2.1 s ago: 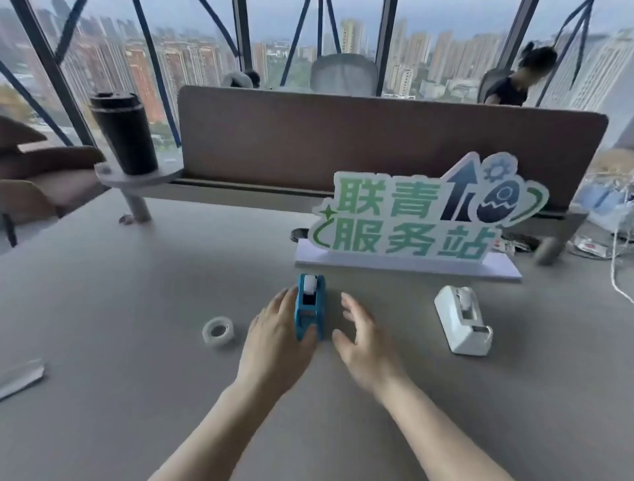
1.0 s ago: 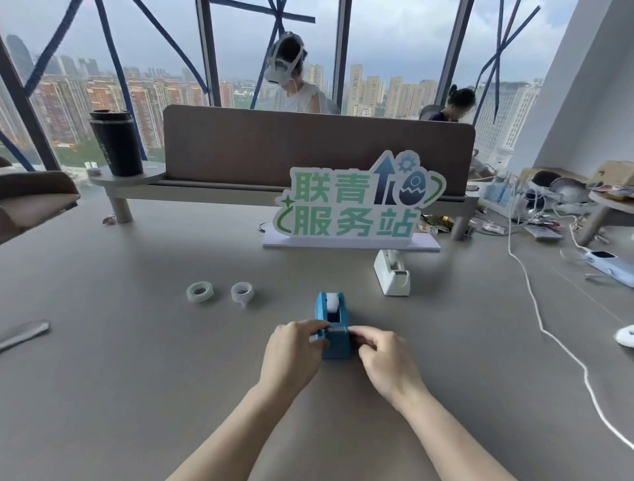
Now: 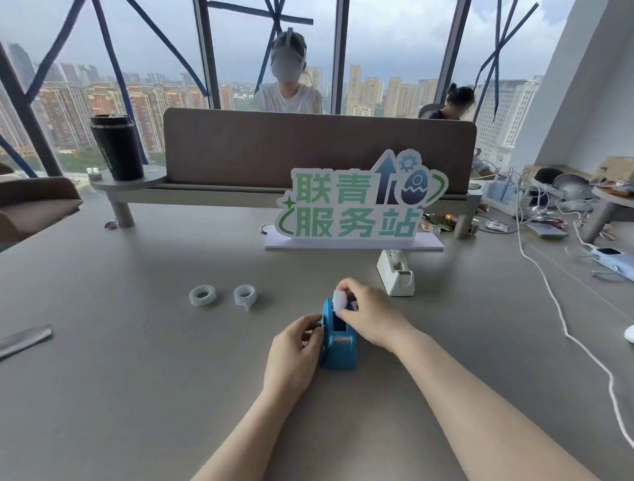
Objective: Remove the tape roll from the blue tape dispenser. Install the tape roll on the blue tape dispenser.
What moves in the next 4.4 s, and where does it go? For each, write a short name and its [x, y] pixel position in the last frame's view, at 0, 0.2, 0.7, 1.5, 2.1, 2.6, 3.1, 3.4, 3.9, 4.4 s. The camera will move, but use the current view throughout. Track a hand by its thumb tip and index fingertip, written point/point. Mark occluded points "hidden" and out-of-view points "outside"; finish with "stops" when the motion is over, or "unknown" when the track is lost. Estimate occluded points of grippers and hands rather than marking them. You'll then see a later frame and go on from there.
wide white tape roll: [340, 300] [340, 302] [336, 312] [267, 320] [232, 339] stops
clear tape roll: [245, 296] [245, 296] [245, 296] [245, 296] [245, 296] [246, 298] [280, 300] [297, 302] [308, 295] [328, 300]
translucent plastic spindle: hidden hidden hidden [220, 304] [187, 309] [191, 311] [251, 296] [285, 300] [310, 295] [329, 300]
left hand: [317, 330]/[330, 320] [317, 317]/[328, 308] [332, 319]/[331, 311] [221, 312]/[216, 305] [189, 315]/[187, 309] [194, 316]/[192, 313] [251, 303]/[252, 295] [286, 305]/[287, 295] [300, 301]/[303, 293] [319, 308]/[322, 300]
right hand: [340, 308]/[337, 296] [342, 311]/[336, 292] [334, 322]/[330, 300] [256, 331]/[248, 312] [225, 313]/[228, 302] [241, 296]/[250, 307] [276, 311]/[272, 282] [288, 313]/[288, 274] [303, 308]/[305, 266] [325, 317]/[328, 295]

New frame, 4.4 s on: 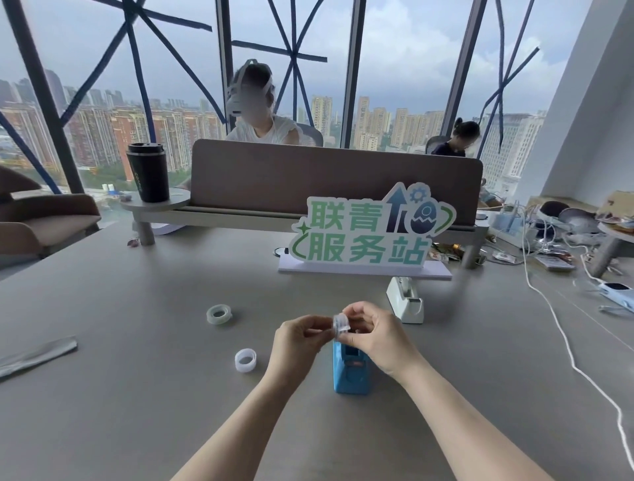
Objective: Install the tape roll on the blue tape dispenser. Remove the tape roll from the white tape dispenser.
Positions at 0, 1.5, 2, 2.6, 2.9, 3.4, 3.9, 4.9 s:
blue tape dispenser: [351, 365] [351, 365] [352, 361] [350, 364] [348, 363] [351, 361] [348, 354] [310, 299]
clear tape roll: [341, 324] [352, 334] [351, 335] [352, 335] [351, 335] [352, 335] [349, 331] [312, 285]
left hand: [333, 332]/[336, 324] [333, 339]/[341, 329] [323, 345]/[340, 330] [321, 365]/[340, 343] [322, 370]/[340, 352] [323, 374]/[341, 355] [321, 370]/[338, 344] [331, 307]/[344, 296]
right hand: [339, 341]/[343, 319] [353, 328]/[351, 323] [354, 318]/[356, 325] [357, 357]/[359, 365] [356, 378]/[361, 386] [357, 396]/[362, 402] [356, 379]/[361, 343] [407, 303]/[403, 284]

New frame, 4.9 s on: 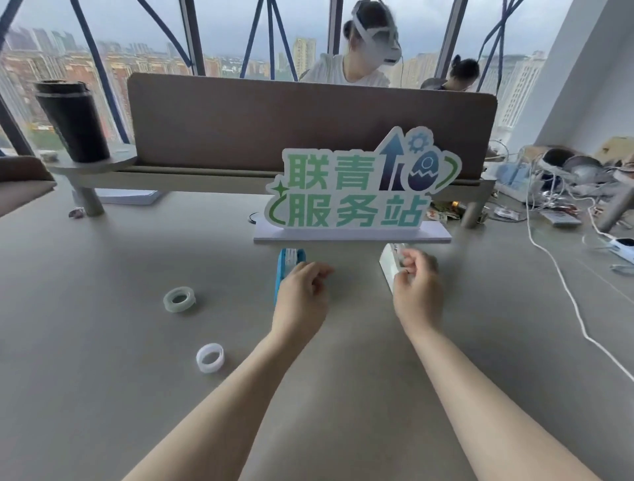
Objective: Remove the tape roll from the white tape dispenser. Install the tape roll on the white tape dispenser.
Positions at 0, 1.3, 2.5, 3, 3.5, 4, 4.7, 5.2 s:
white tape dispenser: [395, 266] [355, 341] [337, 376] [331, 376] stops
narrow white tape roll: hidden [356, 314] [334, 326] [332, 331] [316, 326] [287, 325] [171, 335] [154, 331]
cream plastic spindle: hidden hidden hidden hidden [325, 321] [300, 325] [238, 367] [240, 368]
left hand: [315, 287]/[331, 272] [349, 360]/[355, 342] [313, 349]/[324, 332] [328, 335]/[328, 325] [310, 323]/[311, 319] [296, 327]/[294, 313] [184, 331]/[183, 320] [167, 328]/[167, 318]
right hand: [405, 276]/[401, 254] [367, 363]/[362, 333] [336, 334]/[327, 304] [327, 339]/[326, 300] [312, 336]/[314, 301] [292, 326]/[289, 316] [239, 362]/[230, 342] [209, 308]/[192, 298]

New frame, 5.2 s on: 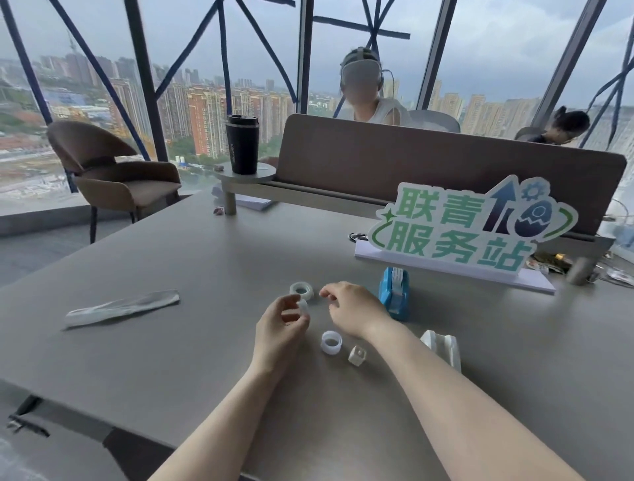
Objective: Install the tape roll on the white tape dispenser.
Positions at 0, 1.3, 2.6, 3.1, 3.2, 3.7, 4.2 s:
greenish tape roll: [301, 291] [345, 312] [401, 314] [421, 321] [424, 321] [429, 324] [432, 323]
narrow white tape roll: [302, 307] hidden [309, 329] stops
cream plastic spindle: [358, 355] [358, 355] [443, 329] [444, 332] [444, 332] [450, 332] [452, 330]
left hand: [304, 309]/[303, 301] [341, 322]/[345, 311] [408, 319]/[400, 317] [419, 323]/[426, 335] [423, 326]/[427, 336] [434, 335]/[426, 334] [437, 333]/[437, 319]
right hand: [334, 301]/[319, 291] [351, 311]/[356, 309] [438, 324]/[435, 330] [434, 329]/[439, 330] [437, 328]/[440, 329] [447, 329]/[451, 330] [442, 334]/[453, 331]

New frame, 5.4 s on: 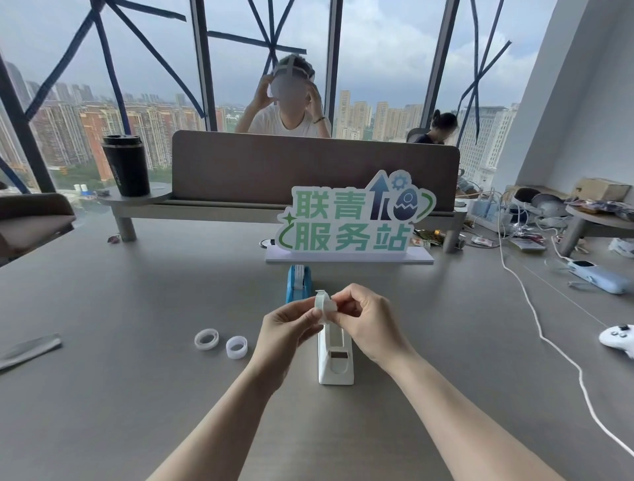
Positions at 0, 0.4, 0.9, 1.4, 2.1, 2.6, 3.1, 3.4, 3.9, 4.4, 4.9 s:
greenish tape roll: [323, 305] [323, 310] [326, 307] [331, 310] [332, 316] [336, 319] [335, 320] [335, 316] [334, 322] stops
left hand: [322, 312]/[326, 302] [324, 317]/[326, 303] [327, 316]/[331, 306] [337, 320]/[338, 309] [345, 330]/[338, 302] [344, 334]/[340, 308] [342, 333]/[334, 308] [338, 332]/[327, 307] stops
right hand: [323, 314]/[330, 307] [324, 317]/[328, 308] [328, 314]/[329, 303] [332, 316]/[333, 305] [340, 320]/[335, 308] [340, 322]/[337, 311] [335, 324]/[333, 311] [330, 320]/[330, 300] [332, 315]/[330, 313] [335, 305]/[336, 314] [340, 314]/[332, 316]

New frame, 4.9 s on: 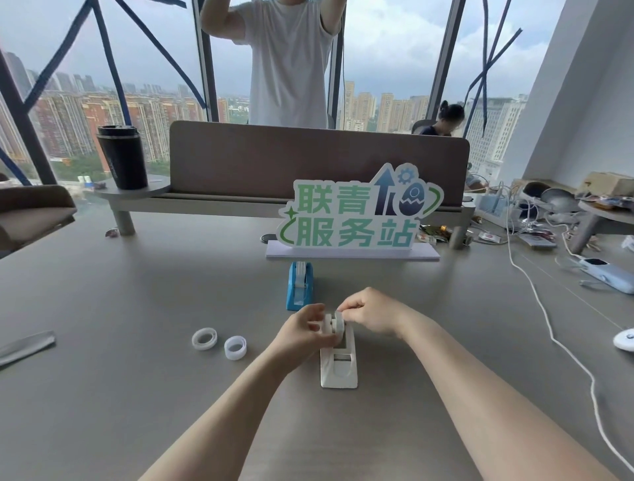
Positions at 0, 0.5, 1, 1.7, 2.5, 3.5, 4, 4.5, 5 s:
white tape dispenser: [339, 355] [338, 356] [338, 355] [338, 355] [338, 355] [334, 354] [335, 352] [338, 353] [354, 301]
greenish tape roll: [338, 322] [337, 323] [336, 324] [336, 323] [338, 323] [338, 330] [338, 329] [339, 329] [354, 284]
left hand: [341, 337]/[325, 306] [343, 336]/[334, 313] [344, 332]/[338, 315] [338, 335]/[337, 314] [339, 337]/[337, 313] [325, 347]/[332, 325] [325, 350]/[332, 328] [327, 373]/[339, 360] [351, 326]/[351, 301]
right hand: [343, 314]/[334, 316] [339, 323]/[333, 314] [338, 321]/[341, 323] [332, 322]/[326, 316] [342, 310]/[337, 316] [345, 364]/[345, 366] [348, 389]/[346, 390] [354, 384]/[359, 335] [362, 324]/[367, 292]

